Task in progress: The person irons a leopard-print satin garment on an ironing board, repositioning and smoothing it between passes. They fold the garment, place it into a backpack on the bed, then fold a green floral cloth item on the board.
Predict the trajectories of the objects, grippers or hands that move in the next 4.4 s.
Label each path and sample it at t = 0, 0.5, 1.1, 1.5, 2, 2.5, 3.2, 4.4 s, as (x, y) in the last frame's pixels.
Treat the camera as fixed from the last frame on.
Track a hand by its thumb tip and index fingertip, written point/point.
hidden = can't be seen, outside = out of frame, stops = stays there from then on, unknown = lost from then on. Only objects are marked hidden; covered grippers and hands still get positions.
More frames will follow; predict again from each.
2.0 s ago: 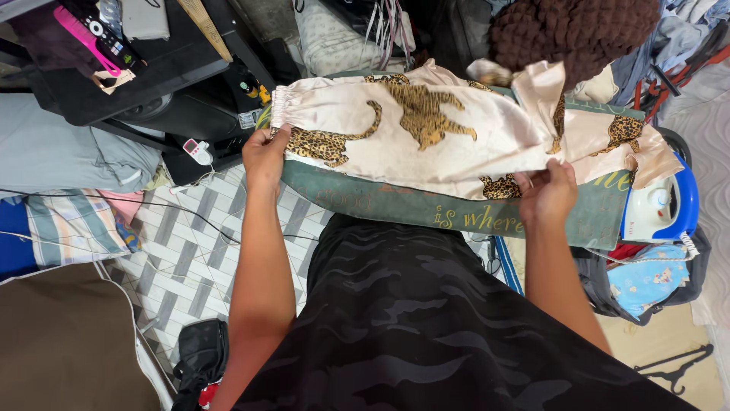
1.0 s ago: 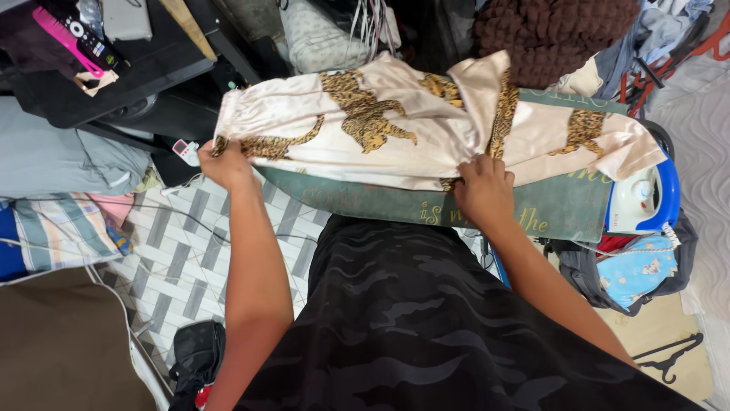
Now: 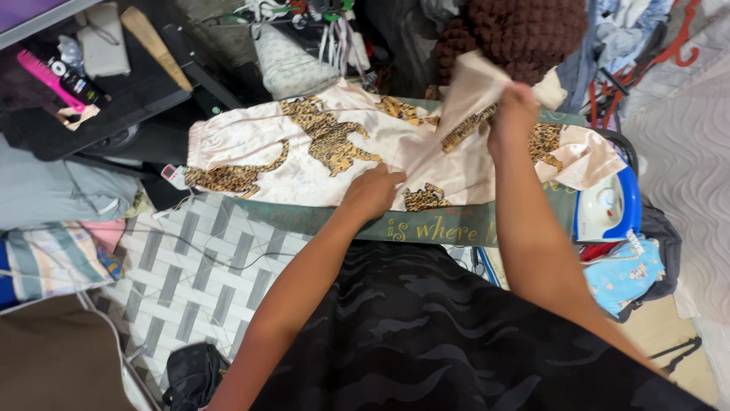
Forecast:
leopard-print satin pants: (394, 146) (405, 152) (398, 151) (395, 151) (395, 153) (390, 142) (385, 148) (371, 166)
left hand: (390, 191)/(403, 179) (402, 202)/(407, 180) (391, 195)/(391, 193) (363, 125)/(368, 123) (329, 76)/(328, 73) (320, 65)/(309, 55) (303, 187)/(295, 174) (312, 163)/(300, 146)
right hand: (503, 88)/(502, 82) (534, 215)/(542, 203) (536, 188)/(537, 175) (517, 184)/(526, 175) (562, 144)/(576, 129) (552, 114)/(559, 102) (420, 200)/(411, 178) (432, 186)/(426, 177)

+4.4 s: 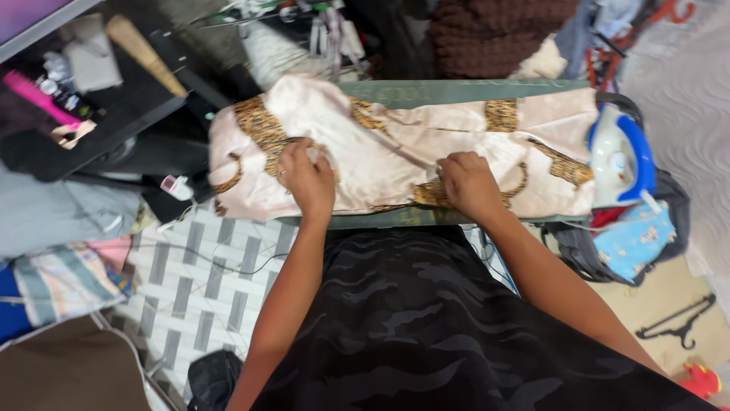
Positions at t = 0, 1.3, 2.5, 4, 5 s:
leopard-print satin pants: (382, 158) (394, 139) (400, 146) (394, 141) (404, 146)
left hand: (321, 158)/(308, 141) (459, 127)/(458, 93) (458, 197)/(467, 188) (427, 204)/(428, 199) (401, 116)/(405, 116)
right hand: (447, 174)/(440, 165) (564, 173)/(582, 164) (524, 173)/(545, 143) (421, 98)/(439, 84) (559, 124)/(562, 119)

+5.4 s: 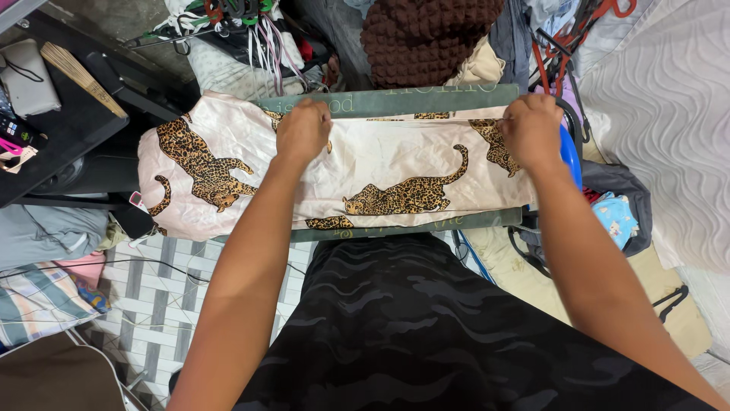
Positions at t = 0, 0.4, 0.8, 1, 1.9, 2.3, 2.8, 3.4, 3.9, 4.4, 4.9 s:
leopard-print satin pants: (336, 169) (336, 168) (331, 157) (335, 155) (297, 189) (305, 184) (327, 180) (347, 182) (337, 185) (331, 183) (312, 185)
left hand: (327, 124)/(325, 122) (318, 130)/(326, 115) (330, 116)/(324, 84) (342, 163)/(338, 148) (286, 248)/(290, 233) (322, 246)/(327, 234) (412, 236)/(410, 227) (433, 235)/(433, 214) (419, 233)/(424, 225) (400, 189)/(401, 173) (394, 178)/(380, 139)
right hand: (503, 125)/(508, 119) (487, 120)/(482, 104) (501, 103)/(500, 87) (467, 145)/(460, 130) (411, 208)/(407, 200) (428, 228)/(422, 212) (485, 234)/(487, 217) (502, 214)/(497, 204) (521, 225)/(511, 215) (482, 187)/(481, 164) (443, 170)/(456, 135)

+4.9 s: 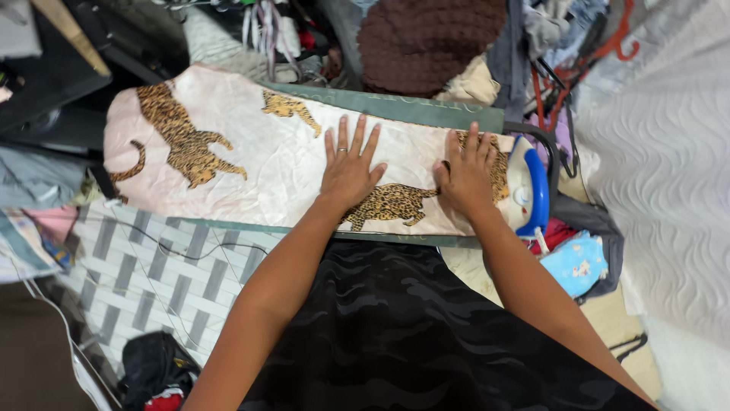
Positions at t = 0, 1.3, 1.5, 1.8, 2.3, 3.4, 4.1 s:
leopard-print satin pants: (302, 160) (305, 161) (307, 163) (296, 159) (275, 157) (280, 161) (293, 167)
left hand: (385, 165)/(377, 124) (219, 100)/(209, 81) (222, 77)/(212, 82) (209, 73)/(208, 64) (187, 109)/(190, 80) (118, 128)/(116, 115) (219, 153)/(220, 134)
right hand: (436, 164)/(453, 131) (293, 138)/(293, 115) (288, 112)/(281, 86) (288, 110)/(279, 75) (234, 104)/(219, 91) (274, 129)/(265, 110) (299, 152)/(308, 117)

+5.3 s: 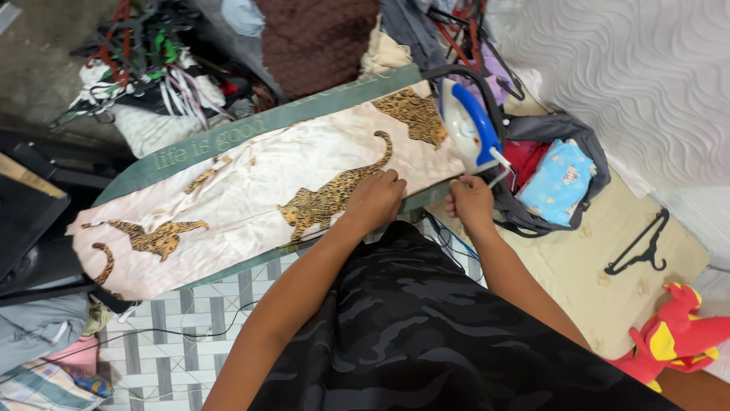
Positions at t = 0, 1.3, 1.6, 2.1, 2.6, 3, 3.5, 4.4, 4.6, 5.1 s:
leopard-print satin pants: (274, 188) (266, 191) (220, 216) (186, 239) (184, 236) (184, 238) (183, 240) (197, 228) (205, 225) (186, 237)
left hand: (402, 192)/(398, 189) (376, 166)/(375, 154) (291, 147)/(310, 145) (209, 224)/(199, 197) (182, 243)/(160, 222) (163, 253)/(159, 231) (153, 263)/(143, 246) (189, 240)/(177, 218) (204, 232)/(189, 210) (163, 245)/(139, 229)
right hand: (452, 180)/(455, 179) (417, 148)/(421, 130) (309, 209)/(311, 195) (264, 244)/(256, 239) (272, 210)/(268, 196) (275, 171)/(287, 151) (263, 171)/(280, 161) (302, 169)/(303, 172) (315, 162)/(319, 168) (269, 165)/(281, 145)

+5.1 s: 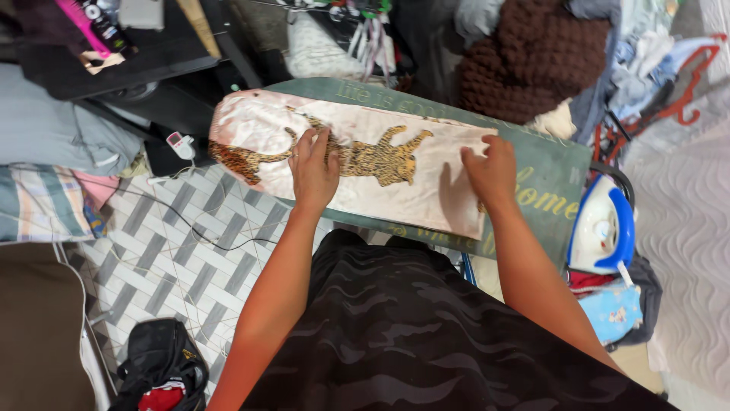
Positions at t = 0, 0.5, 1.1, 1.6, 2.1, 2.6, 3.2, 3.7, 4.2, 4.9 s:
leopard-print satin pants: (354, 162) (349, 172) (337, 174) (362, 173) (424, 174) (428, 171) (422, 175) (487, 177) (495, 185) (471, 173)
left hand: (334, 156)/(327, 129) (220, 167)/(198, 172) (213, 167)/(195, 161) (307, 154)/(301, 129) (434, 213)/(451, 201) (414, 204)/(410, 166) (366, 164)/(349, 153) (426, 197)/(412, 201) (435, 158)/(423, 148) (433, 157)/(416, 144)
right hand: (464, 151)/(484, 141) (290, 127)/(290, 105) (261, 135)/(254, 117) (350, 94)/(336, 110) (466, 163)/(463, 154) (484, 180)/(505, 159) (474, 192)/(479, 193) (558, 173)/(581, 162) (526, 214)/(534, 214) (520, 171)/(535, 170)

